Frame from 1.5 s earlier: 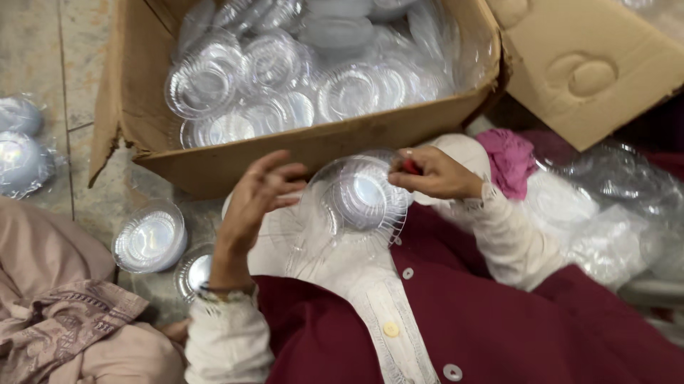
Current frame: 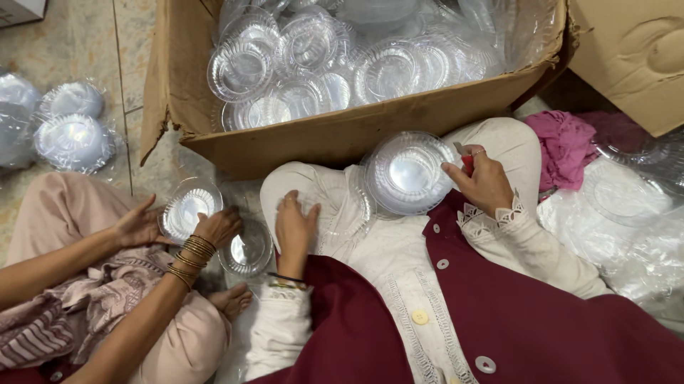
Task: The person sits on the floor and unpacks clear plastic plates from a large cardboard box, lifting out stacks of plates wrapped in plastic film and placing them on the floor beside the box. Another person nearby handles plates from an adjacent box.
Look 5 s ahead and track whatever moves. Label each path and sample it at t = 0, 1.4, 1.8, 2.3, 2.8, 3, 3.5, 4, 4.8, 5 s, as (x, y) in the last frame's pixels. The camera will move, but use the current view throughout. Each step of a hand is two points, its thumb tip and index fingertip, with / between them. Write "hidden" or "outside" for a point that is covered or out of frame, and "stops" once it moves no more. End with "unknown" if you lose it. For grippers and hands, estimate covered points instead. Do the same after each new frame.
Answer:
red-handled cutter: (466, 161) (426, 170) (419, 180) (407, 204) (440, 166) (433, 180) (421, 179) (415, 177) (418, 174) (434, 160)
single clear plastic plate: (331, 208) (341, 164) (351, 166) (337, 172) (365, 174) (359, 173) (349, 160) (345, 160) (329, 164) (364, 165)
left hand: (312, 200)/(294, 192) (339, 194)/(346, 188) (346, 194)/(354, 189) (340, 189)/(348, 180) (354, 199)/(362, 193) (352, 197)/(359, 191) (350, 191)/(355, 183) (350, 185)/(353, 175) (343, 188)/(355, 177) (328, 189)/(349, 174)
right hand: (444, 166)/(458, 155) (409, 218)/(416, 163) (410, 212)/(422, 183) (397, 230)/(412, 203) (427, 217)/(436, 171) (422, 212)/(430, 181) (405, 209)/(423, 182) (391, 208)/(415, 186) (395, 181)/(398, 186) (412, 170)/(413, 177)

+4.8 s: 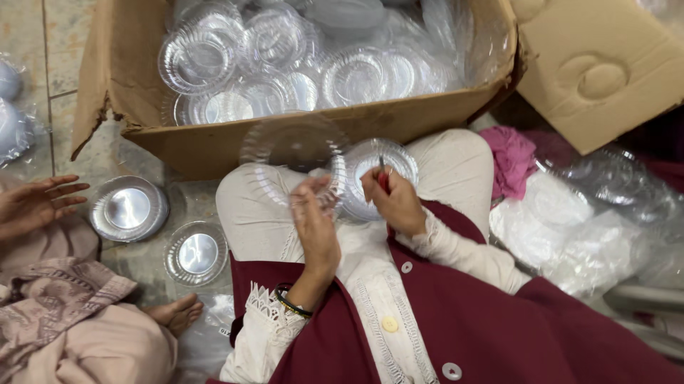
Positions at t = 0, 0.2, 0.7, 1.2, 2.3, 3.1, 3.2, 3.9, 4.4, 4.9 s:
red-handled cutter: (384, 179) (399, 167) (390, 188) (374, 204) (437, 169) (431, 168) (441, 168) (468, 185) (468, 189) (476, 185)
single clear plastic plate: (294, 165) (331, 169) (309, 198) (313, 185) (368, 157) hidden hidden hidden hidden hidden
stack of clear plastic plates: (377, 178) (377, 178) (377, 178) (377, 178) (377, 178) (353, 182) (354, 181) (366, 208) (364, 195) (364, 195)
left hand: (308, 191)/(320, 180) (293, 192)/(315, 177) (285, 194)/(297, 195) (286, 186)/(299, 184) (307, 177)/(316, 169) (350, 155)/(344, 150) (358, 163)/(354, 155) (359, 196)/(369, 173) (263, 26)/(246, 10) (199, 50)/(158, 56)
right hand: (361, 185)/(364, 191) (378, 175)/(379, 183) (371, 219)/(379, 182) (361, 229)/(375, 209) (415, 168)/(412, 170) (408, 181)/(429, 167) (418, 179)/(441, 166) (447, 180)/(463, 175) (450, 182)/(465, 179) (454, 172)/(467, 171)

